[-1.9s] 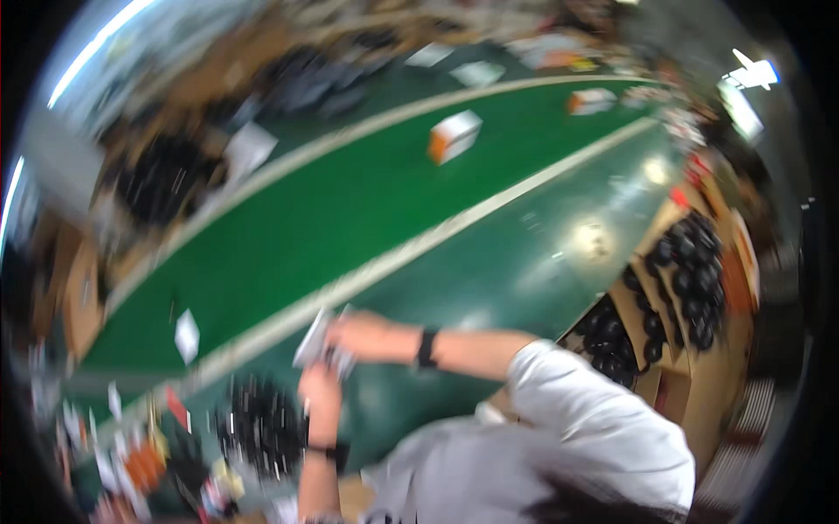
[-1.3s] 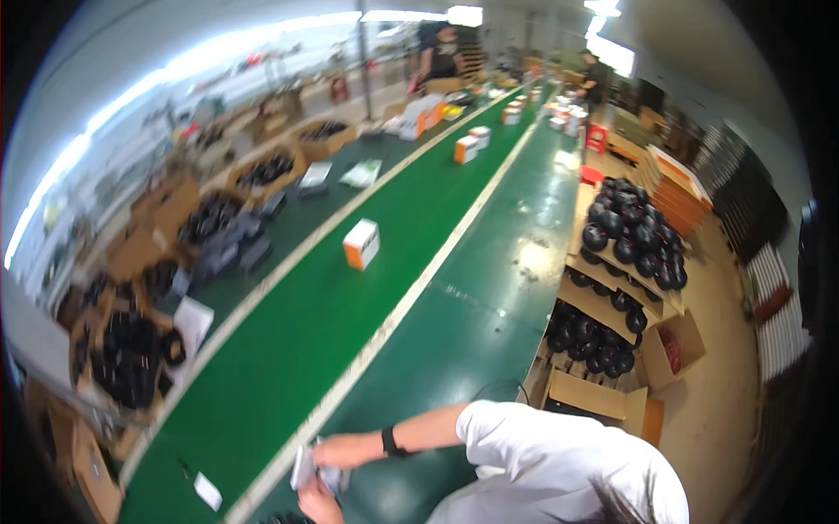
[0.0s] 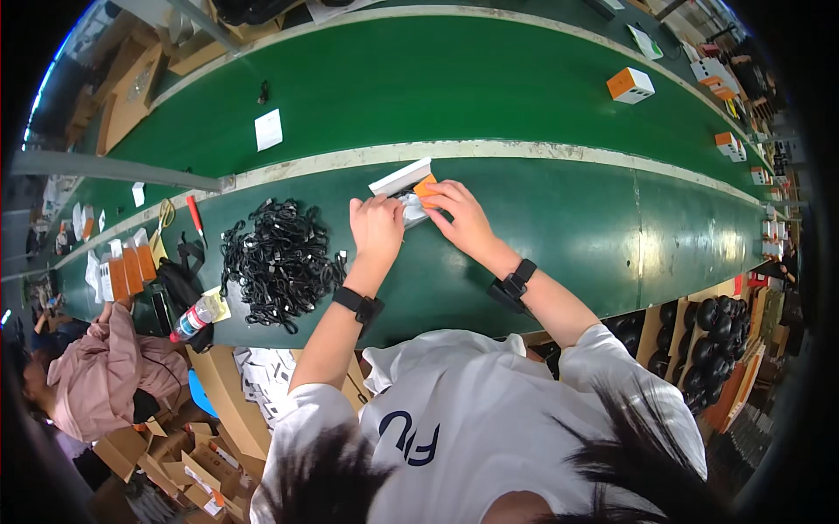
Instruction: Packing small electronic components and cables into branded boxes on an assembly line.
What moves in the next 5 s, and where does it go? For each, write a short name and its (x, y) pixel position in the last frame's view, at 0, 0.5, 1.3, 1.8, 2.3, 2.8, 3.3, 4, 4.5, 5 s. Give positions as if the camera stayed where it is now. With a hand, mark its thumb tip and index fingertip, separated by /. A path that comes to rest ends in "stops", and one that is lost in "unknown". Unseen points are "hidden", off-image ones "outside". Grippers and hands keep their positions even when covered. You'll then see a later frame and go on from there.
white and orange product box: (408, 196) (404, 201) (415, 206) (412, 202) (414, 188) (550, 74) (539, 68) (559, 79) stops
white paper leaflet: (267, 130) (267, 130) (267, 130) (267, 130) (267, 130) (319, 102) (303, 99) (205, 273) (185, 290) (161, 299)
coiled black cable: (264, 92) (264, 92) (264, 92) (264, 92) (264, 92) (264, 92) (264, 92) (217, 92) (233, 244) hidden
coiled black cable: hidden (393, 260) hidden hidden hidden hidden (326, 157) (250, 348) (265, 349) (273, 361)
left hand: (403, 209)/(399, 208) (375, 221)/(372, 217) (407, 221)/(392, 198) (404, 228)/(402, 201) (394, 217)/(389, 205) (342, 127)/(307, 134) (330, 133)/(320, 140) (253, 317)/(258, 317) (260, 314)/(267, 315) (262, 332)/(263, 330)
right hand: (430, 213)/(426, 201) (429, 212)/(427, 203) (431, 208)/(417, 188) (434, 220)/(423, 206) (434, 206)/(425, 165) (563, 87)/(570, 59) (535, 66)/(535, 43) (319, 91)/(322, 83) (275, 251)/(268, 242) (275, 261)/(274, 255)

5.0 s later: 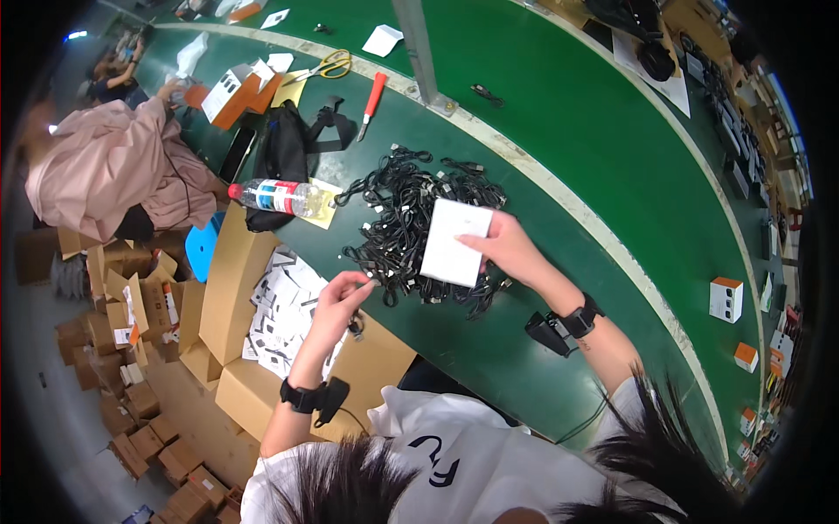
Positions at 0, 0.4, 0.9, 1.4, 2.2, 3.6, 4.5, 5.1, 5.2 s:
white paper leaflet: (456, 242) (324, 281) hidden hidden hidden hidden hidden hidden hidden
white paper leaflet: (383, 41) (383, 41) (383, 41) (383, 41) (383, 41) (295, 292) hidden hidden hidden
coiled black cable: (486, 94) (486, 94) (486, 94) (505, 107) (488, 51) (550, 276) (568, 446) (568, 210) (563, 185)
coiled black cable: (355, 325) (254, 311) (349, 274) (437, 202) hidden hidden hidden hidden hidden
left hand: (369, 287)/(369, 284) (252, 286)/(247, 277) (365, 259)/(361, 233) (436, 205)/(448, 183) (379, 123)/(375, 110) (302, 301)/(289, 293) (401, 75)/(399, 57) (355, 62)/(354, 59) (362, 67)/(361, 66)
right hand: (460, 238)/(457, 228) (322, 299)/(325, 283) (511, 106)/(525, 89) (489, 124)/(494, 117) (456, 74)/(468, 67) (537, 278)/(527, 251) (562, 432)/(566, 426) (514, 247)/(525, 250) (503, 217)/(514, 216)

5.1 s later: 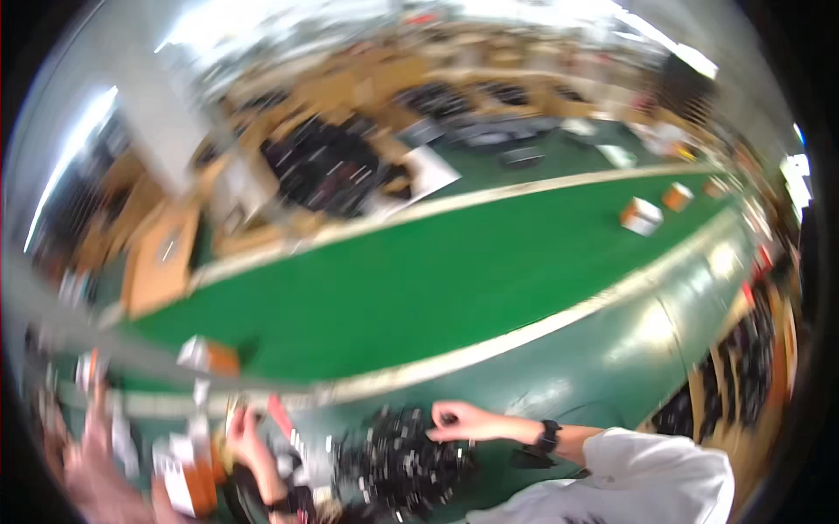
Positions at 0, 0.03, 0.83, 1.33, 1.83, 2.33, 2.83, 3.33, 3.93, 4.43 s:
white and orange product box: (210, 358) (210, 358) (210, 358) (220, 361) (176, 401) (575, 462) (633, 420) (630, 424) (645, 409) (631, 410)
coiled black cable: (447, 419) (432, 420) (511, 374) (506, 391) (521, 397) (611, 413) (638, 409) (592, 419) (594, 401) hidden
left hand: (256, 415)/(253, 411) (265, 419)/(263, 417) (247, 363)/(225, 355) (248, 344)/(245, 343) (170, 386)/(168, 387) (534, 436)/(529, 437) (602, 419)/(591, 407) (582, 426)/(579, 417) stops
right hand: (449, 442)/(456, 434) (425, 440)/(431, 430) (501, 384)/(499, 378) (501, 404)/(496, 397) (520, 404)/(515, 398) (607, 427)/(605, 419) (633, 414)/(633, 411) (597, 422)/(596, 416) (587, 411)/(584, 404) (594, 405)/(593, 402)

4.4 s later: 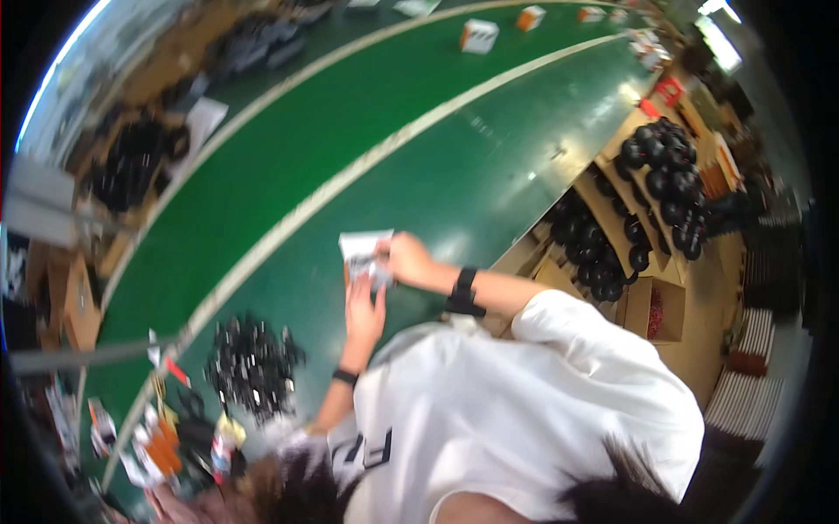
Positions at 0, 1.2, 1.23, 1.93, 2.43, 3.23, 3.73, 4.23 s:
white and orange product box: (367, 259) (367, 268) (366, 265) (375, 273) (376, 266) (372, 269) (349, 126) (392, 95)
white paper leaflet: (146, 372) (146, 372) (146, 372) (146, 372) (146, 372) (146, 372) (146, 372) (199, 319)
left hand: (380, 290)/(371, 279) (356, 285)/(349, 271) (362, 285)/(356, 273) (368, 286)/(365, 274) (369, 289)/(369, 270) (388, 298)/(379, 270) (218, 312)/(209, 314) (190, 290)/(174, 312)
right hand: (379, 262)/(378, 258) (381, 278)/(382, 260) (380, 278)/(381, 259) (402, 284)/(389, 267) (400, 276)/(388, 266) (398, 283)/(380, 260) (372, 126)/(357, 103) (420, 84)/(405, 71)

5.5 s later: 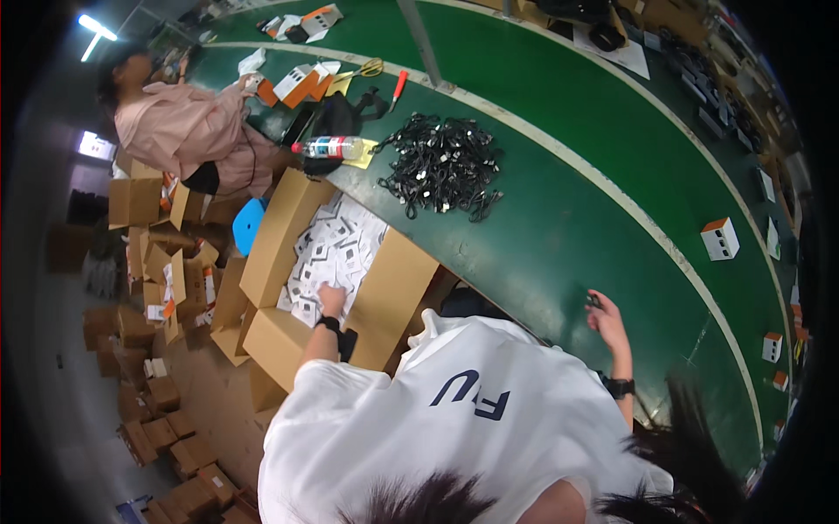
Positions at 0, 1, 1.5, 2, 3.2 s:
white and orange product box: hidden (326, 18) (326, 18) (326, 18) (344, 13)
coiled black cable: (594, 303) (556, 305) (560, 309) hidden hidden
right hand: (591, 308)/(590, 290) (556, 308)/(554, 294) (559, 310)/(556, 297) (587, 323)/(583, 312) (549, 202)/(543, 184)

